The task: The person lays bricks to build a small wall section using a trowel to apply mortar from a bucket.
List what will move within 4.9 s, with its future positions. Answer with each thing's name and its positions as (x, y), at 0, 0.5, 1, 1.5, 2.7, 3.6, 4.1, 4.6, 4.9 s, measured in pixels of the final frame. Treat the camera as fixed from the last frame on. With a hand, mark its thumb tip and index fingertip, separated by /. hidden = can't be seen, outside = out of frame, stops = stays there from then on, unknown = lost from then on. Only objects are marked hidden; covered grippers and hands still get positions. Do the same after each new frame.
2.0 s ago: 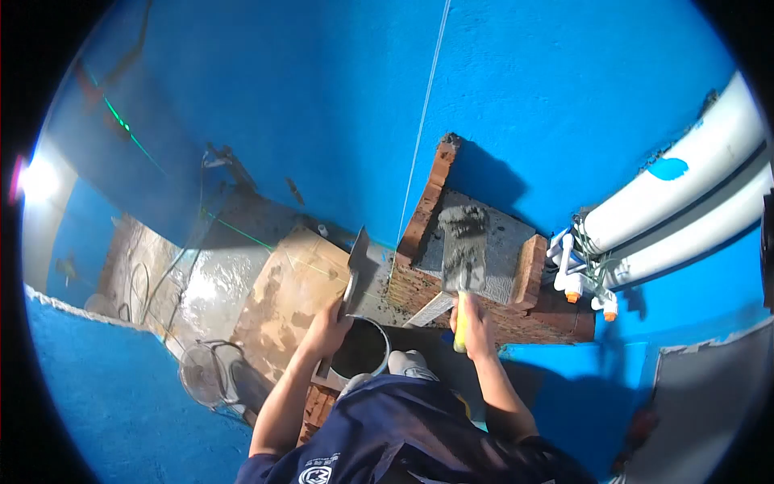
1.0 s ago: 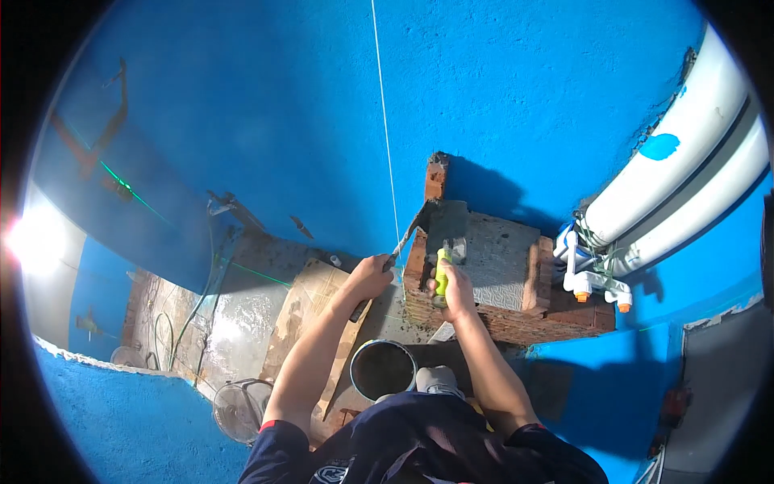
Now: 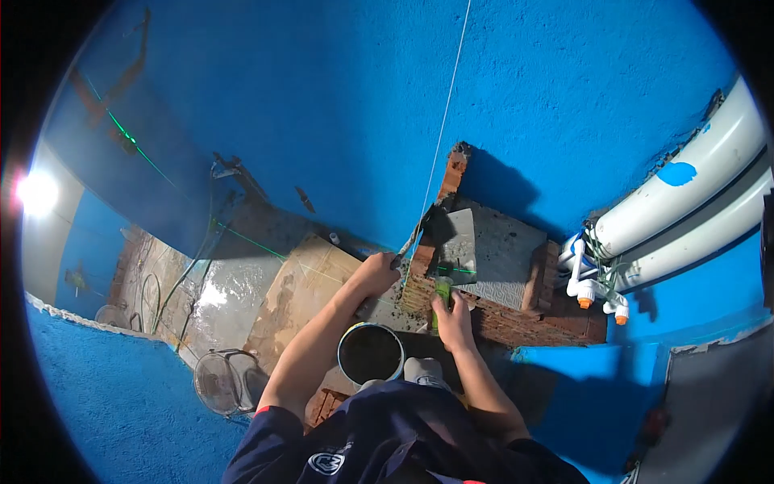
trowel with yellow-green handle: (452, 264) (465, 268) (454, 255) (449, 267) (481, 237) (449, 339) (403, 358) (381, 362) (380, 367)
long metal bricklaying knife: (405, 248) (408, 241) (410, 232) (404, 243) (395, 268) (384, 289) (332, 397) outside outside
left hand: (398, 273)/(394, 266) (398, 269)/(396, 259) (398, 256)/(395, 247) (384, 274)/(381, 264) (384, 297)/(384, 289) (373, 311)/(370, 303) (334, 420)/(334, 419) outside outside
right hand: (436, 295)/(443, 292) (467, 281)/(456, 283) (472, 266)/(452, 271) (466, 287)/(446, 289) (505, 226)/(505, 243) (475, 356)/(464, 366) (413, 367)/(423, 373) (383, 370)/(382, 370) (384, 378)/(384, 372)

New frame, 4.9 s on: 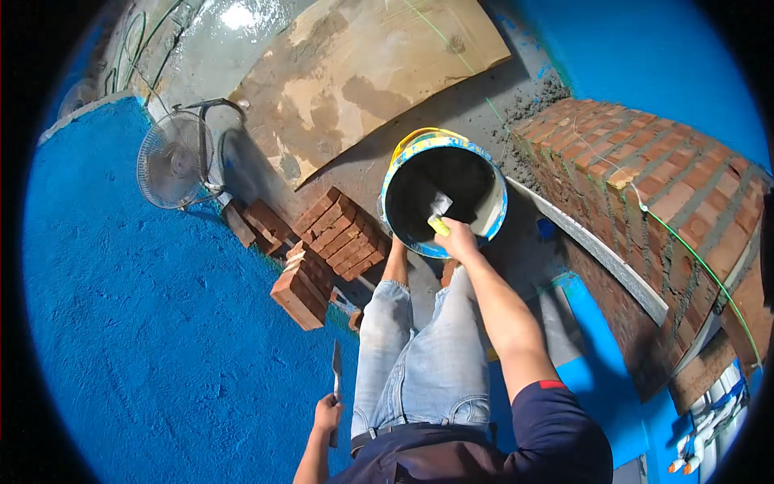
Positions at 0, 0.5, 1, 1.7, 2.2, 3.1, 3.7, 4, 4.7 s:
trowel with yellow-green handle: (439, 214) (500, 322) (670, 405) (659, 307) (645, 338) (627, 376) (726, 378) (738, 334) (498, 384)
long metal bricklaying knife: (336, 385) (318, 330) (307, 270) (269, 296) (275, 292) (273, 287) (276, 272) (279, 279) (275, 285)
left hand: (340, 404)/(340, 398) (318, 351)/(318, 353) (300, 294)/(298, 296) (272, 313)/(266, 314) (277, 314)/(273, 311) (274, 304)/(271, 308) (276, 304)/(269, 299) (282, 302)/(279, 306) (282, 302)/(282, 305)
right hand: (437, 237)/(440, 224) (500, 368)/(497, 365) (603, 432)/(618, 414) (598, 304)/(632, 313) (572, 340)/(601, 336) (545, 407)/(569, 381) (692, 420)/(714, 383) (717, 380)/(730, 340) (518, 404)/(499, 387)

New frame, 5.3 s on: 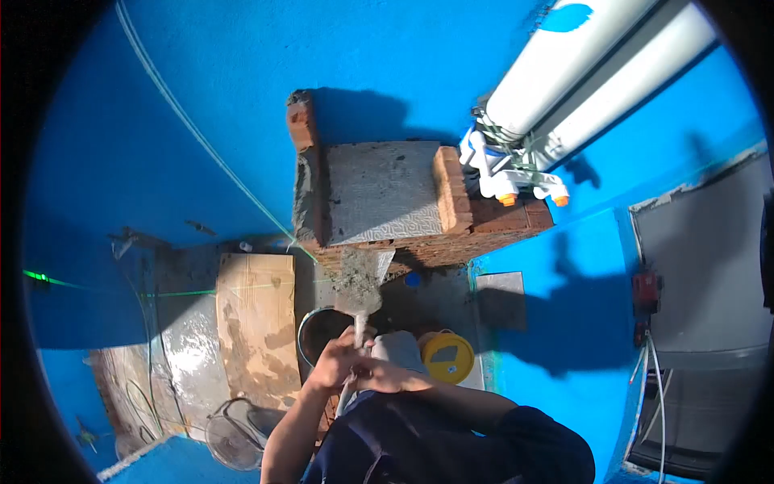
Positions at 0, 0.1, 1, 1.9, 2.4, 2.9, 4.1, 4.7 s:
long metal bricklaying knife: (360, 318) (393, 301) (469, 287) (401, 230) (413, 241) (425, 249) (379, 155) (311, 131)
red brick: (451, 190) (451, 190) (407, 216) (363, 283) (297, 188) (293, 182) (300, 182) (303, 185)
left hand: (363, 356)/(370, 349) (394, 336)/(401, 326) (383, 242)/(397, 232) (368, 278)/(343, 264) (301, 177)/(271, 170) (294, 176)/(265, 167) (297, 173)/(274, 165) (304, 172)/(277, 162)
right hand: (354, 384)/(347, 376) (371, 349)/(368, 345) (449, 304)/(429, 311) (390, 260)/(379, 276) (410, 273)/(397, 289) (420, 276)/(411, 293) (410, 219)/(402, 192) (362, 169)/(348, 146)

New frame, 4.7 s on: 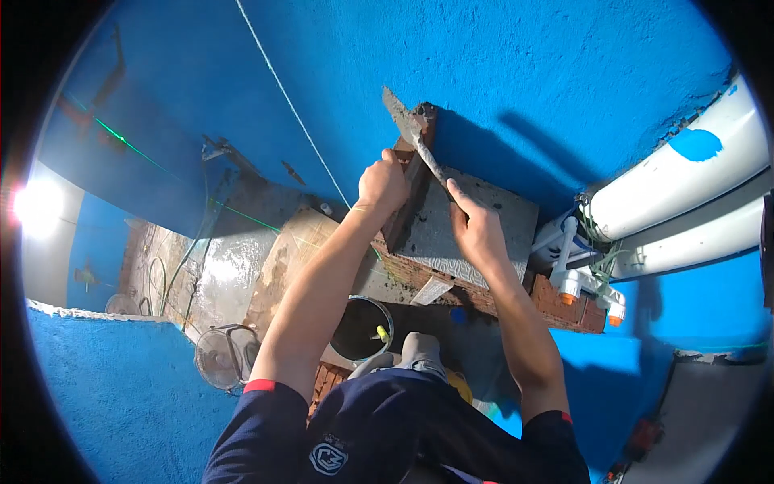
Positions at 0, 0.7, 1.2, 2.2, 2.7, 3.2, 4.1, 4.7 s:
long metal bricklaying knife: (424, 152) (446, 180) (451, 190) (433, 169) (438, 170) (443, 172) (425, 213) (422, 213)
red brick: (399, 194) (360, 217) (373, 194) (373, 197) (373, 199) (377, 197) (368, 206) (368, 206)
left hand: (405, 182)/(385, 161) (384, 270)/(365, 256) (410, 243)/(381, 219) (405, 245)/(382, 219) (403, 242)/(381, 219) (406, 244)/(383, 219) (399, 241)/(378, 223) (399, 240)/(376, 220)
right hand: (455, 208)/(452, 181) (471, 238)/(471, 213) (466, 262)/(475, 235) (452, 230)/(460, 206) (451, 226)/(460, 204) (446, 225)/(457, 204) (435, 280)/(441, 256) (437, 281)/(443, 256)

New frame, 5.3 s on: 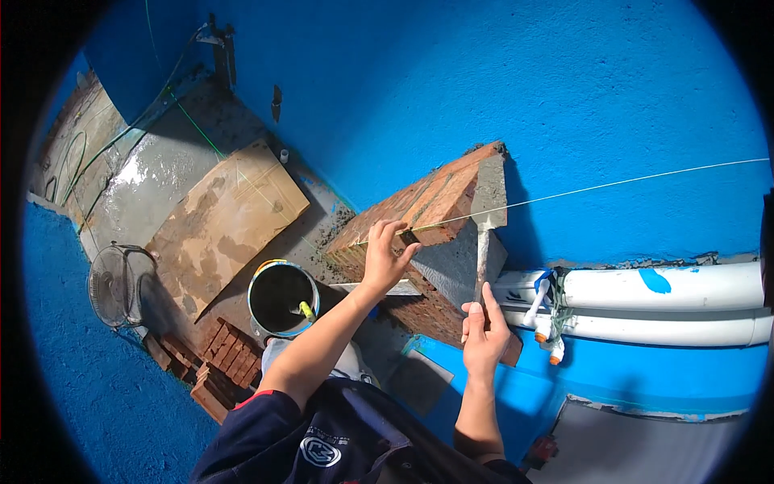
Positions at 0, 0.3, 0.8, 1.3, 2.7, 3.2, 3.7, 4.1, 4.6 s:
long metal bricklaying knife: (484, 242) (476, 242) (489, 259) (365, 286) (419, 191) (370, 233) (344, 326) (328, 313) (306, 303)
left hand: (415, 245)/(403, 226) (422, 241)/(413, 225) (407, 243)/(396, 222) (254, 322)/(246, 315) (220, 357)/(218, 366) (213, 349)/(212, 356) (218, 327)/(216, 332) (232, 346)/(230, 344) (286, 425)/(286, 428)
right hand: (476, 306)/(485, 286) (469, 304)/(479, 283) (479, 318)/(479, 303) (373, 338)/(362, 345) (404, 192)/(399, 200) (352, 272)/(348, 284) (348, 370)/(356, 371) (357, 357)/(364, 355) (332, 323)/(343, 327)

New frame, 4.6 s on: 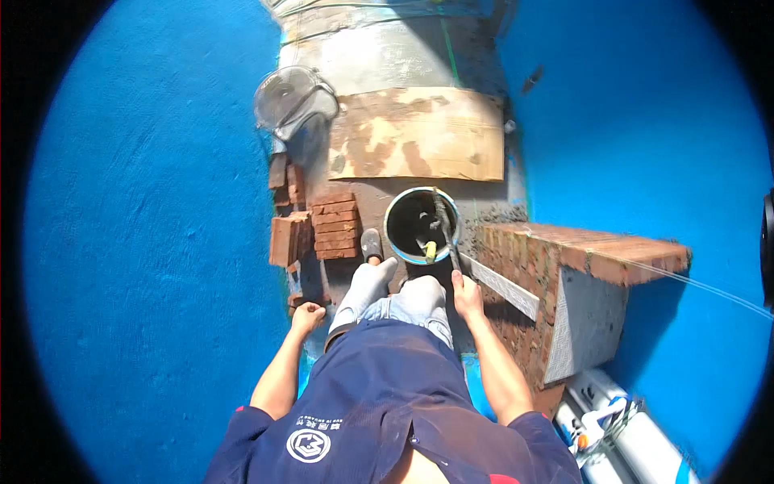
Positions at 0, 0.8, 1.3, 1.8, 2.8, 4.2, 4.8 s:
trowel with yellow-green handle: (427, 247) (423, 243) (425, 242) (436, 239) (436, 246) (434, 220) (432, 228)
long metal bricklaying knife: (449, 238) (341, 300) (340, 296) (332, 295) (336, 291) (328, 293) (330, 290)
left hand: (324, 309)/(321, 311) (352, 304)/(358, 311) (353, 304)/(355, 310) (349, 304)/(350, 311) stops
right hand: (454, 272)/(456, 285) (432, 254)/(440, 257) (433, 255)/(435, 256) (433, 263)/(436, 263) (431, 266)/(437, 268) (434, 239)/(439, 240) (435, 246)/(439, 247)

